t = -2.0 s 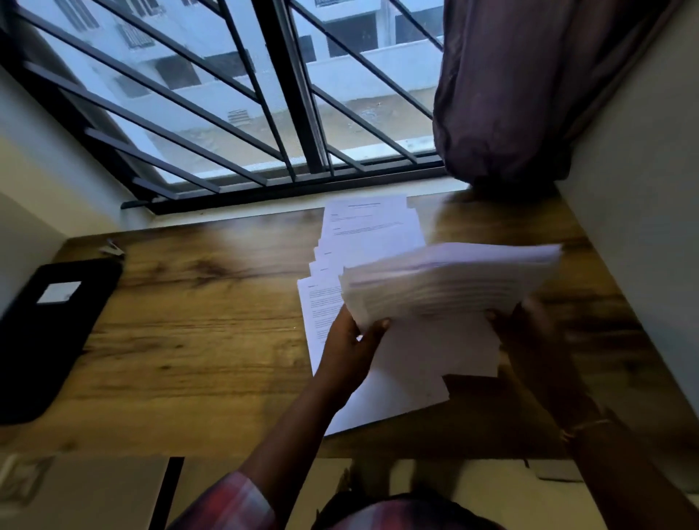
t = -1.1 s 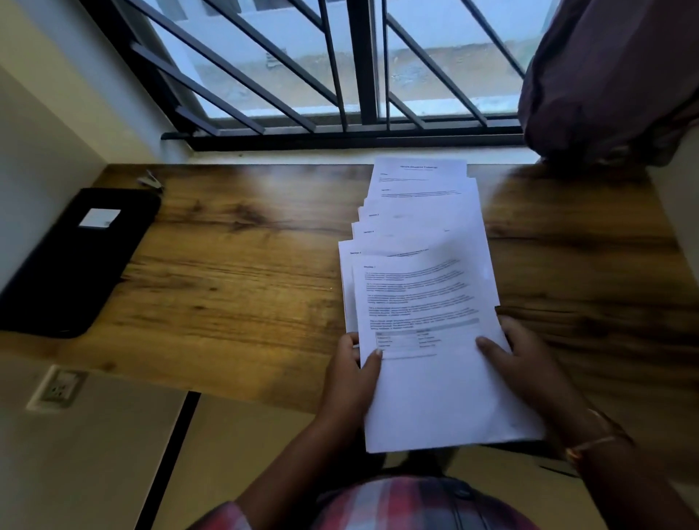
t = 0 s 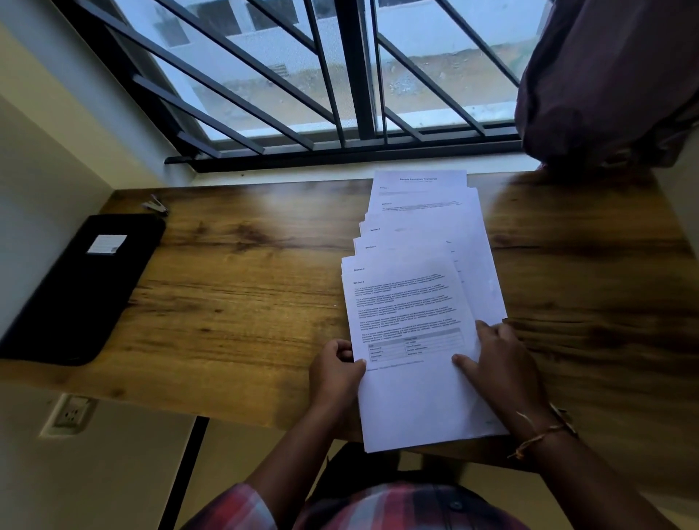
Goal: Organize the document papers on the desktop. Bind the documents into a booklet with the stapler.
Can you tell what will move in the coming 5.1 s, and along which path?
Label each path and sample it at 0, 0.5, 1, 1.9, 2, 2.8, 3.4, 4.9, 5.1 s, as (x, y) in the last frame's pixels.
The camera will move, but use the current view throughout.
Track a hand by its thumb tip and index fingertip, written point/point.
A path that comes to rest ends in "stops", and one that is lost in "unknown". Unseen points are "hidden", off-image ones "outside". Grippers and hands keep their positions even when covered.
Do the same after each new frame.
set of printed white sheets: (418, 350) (415, 344) (412, 341) (431, 326) (437, 322) (438, 343) (431, 349) (245, 279) (219, 264)
left hand: (362, 361)/(356, 348) (362, 354)/(351, 342) (360, 352)/(351, 343) (356, 318)/(353, 326) (353, 312)/(350, 320) (362, 337)/(355, 324) (363, 347)/(357, 326) (200, 298)/(190, 278) (173, 286)/(173, 271)
right hand: (456, 359)/(477, 327) (459, 361)/(475, 324) (460, 366)/(478, 325) (476, 338)/(481, 325) (479, 336)/(483, 321) (483, 349)/(491, 321) (481, 353)/(481, 327) (284, 279)/(289, 259) (256, 257)/(261, 257)

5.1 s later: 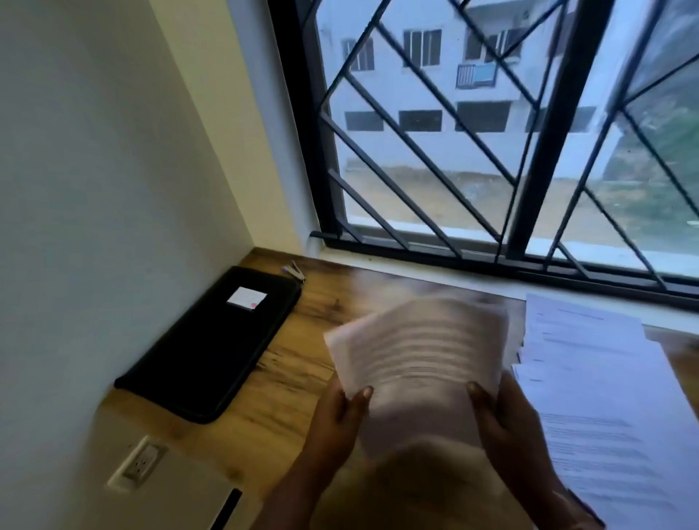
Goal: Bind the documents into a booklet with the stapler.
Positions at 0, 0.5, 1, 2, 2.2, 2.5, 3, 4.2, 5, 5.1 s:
set of printed white sheets: (418, 374) (321, 314) (307, 353) (330, 371) (337, 361) (363, 361) (365, 370) (357, 354) (347, 328) (342, 322)
small blue and metal stapler: (294, 271) (294, 271) (294, 271) (339, 292) (362, 340) (367, 413) (378, 431) (448, 356) (453, 346) (461, 352)
left hand: (362, 383)/(361, 364) (285, 319)/(291, 309) (283, 346)/(280, 335) (307, 360)/(307, 350) (325, 367)/(322, 358) (346, 390)/(347, 383) (297, 369)/(292, 359) (302, 354)/(307, 340) (310, 356)/(310, 341) (309, 357)/(306, 340)
right hand: (469, 380)/(470, 380) (351, 313)/(363, 318) (296, 262)/(298, 261) (345, 307)/(340, 298) (349, 357)/(353, 357) (355, 418)/(359, 393) (374, 429)/(366, 397) (426, 352)/(433, 364) (435, 341)/(442, 336) (438, 344)/(440, 344)

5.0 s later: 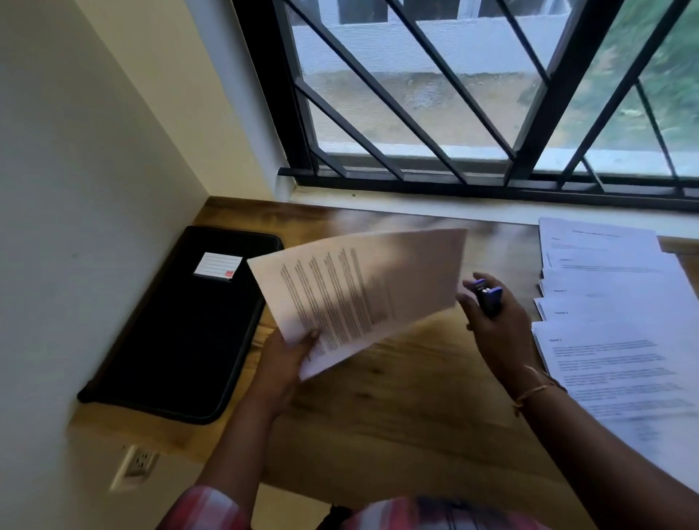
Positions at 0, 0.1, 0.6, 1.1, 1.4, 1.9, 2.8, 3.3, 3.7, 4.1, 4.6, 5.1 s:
set of printed white sheets: (358, 293) (348, 285) (359, 256) (385, 300) (381, 303) (373, 296) (371, 298) (358, 304) (359, 305) (357, 304) (353, 305) (337, 304)
small blue and metal stapler: (487, 297) (500, 304) (436, 344) (437, 349) (440, 390) (416, 411) (405, 404) (406, 401) (405, 401) (407, 390) (400, 345) (375, 343)
left hand: (319, 331)/(316, 315) (317, 331)/(310, 313) (355, 325)/(343, 312) (377, 371)/(372, 359) (376, 378)/(372, 368) (378, 378)/(374, 370) (376, 381)/(370, 373) (378, 381)/(377, 375) (376, 381)/(376, 378) (367, 379)/(354, 371) (357, 383)/(347, 367) (334, 368)/(328, 357)
right hand: (465, 294)/(472, 286) (472, 298)/(473, 297) (397, 345)/(403, 347) (406, 358)/(405, 349) (430, 360)/(417, 382) (401, 378)/(388, 404) (389, 372)/(381, 389) (387, 372)/(378, 384) (386, 372)/(377, 384) (405, 363)/(402, 395) (379, 349)/(380, 345) (363, 345)/(362, 338)

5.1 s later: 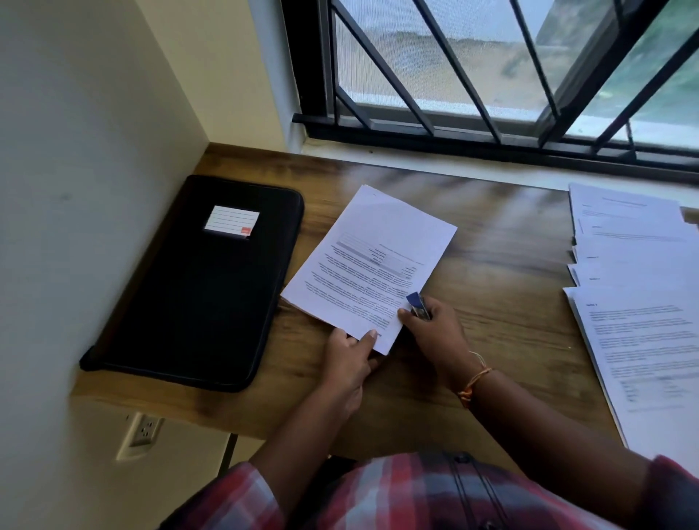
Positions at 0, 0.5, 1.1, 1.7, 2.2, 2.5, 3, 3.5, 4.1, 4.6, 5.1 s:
set of printed white sheets: (371, 266) (382, 255) (383, 331) (354, 291) (350, 291) (346, 291) (313, 282) stops
set of printed white sheets: (650, 372) (650, 372) (650, 372) (650, 372) (650, 372) (650, 372) (650, 372) (636, 385) (642, 381) (688, 398) (647, 387)
small blue and metal stapler: (418, 306) (441, 290) (390, 326) (367, 298) (384, 294) (473, 299) (666, 352) (651, 365) (648, 364) (637, 363) (635, 362)
left hand: (375, 332)/(366, 320) (373, 329)/(359, 301) (322, 247)/(329, 232) (339, 296)/(332, 274) (346, 297)/(332, 279) (434, 315)/(423, 296) (611, 340)/(584, 313) (587, 322)/(567, 293) (591, 321)/(574, 295) (633, 345)/(656, 325) (609, 328)/(597, 320)
right hand: (402, 309)/(399, 301) (434, 284)/(433, 289) (397, 334)/(386, 313) (371, 305)/(360, 285) (387, 302)/(379, 280) (469, 301)/(473, 290) (657, 350)/(668, 336) (651, 361)/(648, 359) (649, 357)/(646, 356) (635, 357)/(648, 362) (629, 359)/(646, 358)

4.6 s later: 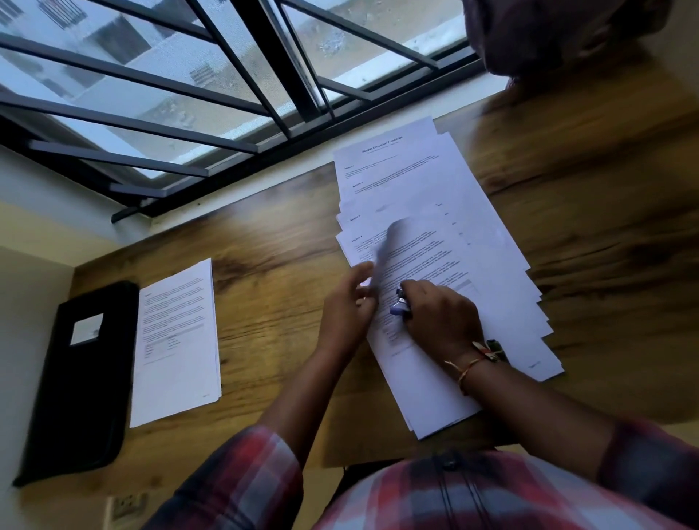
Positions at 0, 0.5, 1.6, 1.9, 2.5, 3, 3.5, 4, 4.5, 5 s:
set of printed white sheets: (431, 322) (418, 322) (410, 323) (391, 317) (172, 317) (88, 330) (95, 309) (148, 369) (118, 332) (159, 314)
small blue and metal stapler: (401, 304) (402, 302) (402, 303) (404, 288) (329, 306) (260, 295) (266, 285) (270, 276) (274, 269) (297, 277)
left hand: (372, 295)/(378, 269) (366, 284)/(361, 279) (370, 286)/(369, 279) (354, 284)/(355, 277) (181, 322)/(175, 307) (127, 353)/(136, 329) (133, 340)/(128, 318) (155, 358)/(161, 348) (146, 352)/(150, 330) (188, 345)/(183, 338)
right hand: (396, 299)/(412, 298) (397, 301)/(410, 294) (388, 296)/(407, 294) (396, 291)/(405, 282) (290, 308)/(321, 302) (244, 298)/(235, 299) (240, 291)/(252, 282) (269, 295)/(263, 270) (244, 273)/(257, 259) (279, 277)/(284, 274)

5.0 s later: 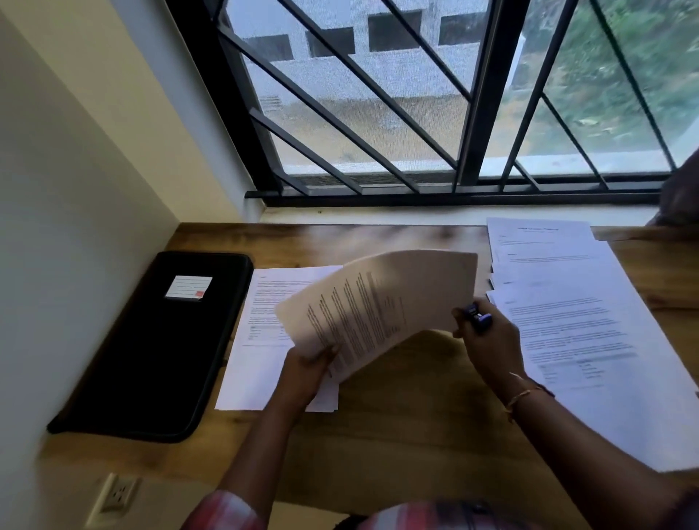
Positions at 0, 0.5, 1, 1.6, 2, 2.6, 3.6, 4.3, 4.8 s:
set of printed white sheets: (382, 306) (353, 251) (358, 250) (390, 306) (391, 308) (392, 306) (390, 304) (395, 304) (390, 299)
small blue and metal stapler: (477, 318) (427, 346) (421, 356) (442, 388) (438, 378) (437, 411) (422, 397) (422, 397) (451, 371)
left hand: (337, 344)/(336, 335) (343, 308)/(332, 292) (366, 300)/(350, 286) (394, 374)/(391, 365) (393, 376)/(394, 367) (402, 382)/(400, 371) (402, 377)/(402, 367) (396, 373)/(399, 363) (385, 364)/(379, 355)
right hand: (456, 311)/(459, 310) (399, 341)/(401, 348) (389, 340)/(394, 339) (412, 374)/(417, 375) (412, 380)/(415, 381) (429, 379)/(414, 395) (412, 373)/(402, 381) (411, 371)/(402, 382) (437, 371)/(451, 361)

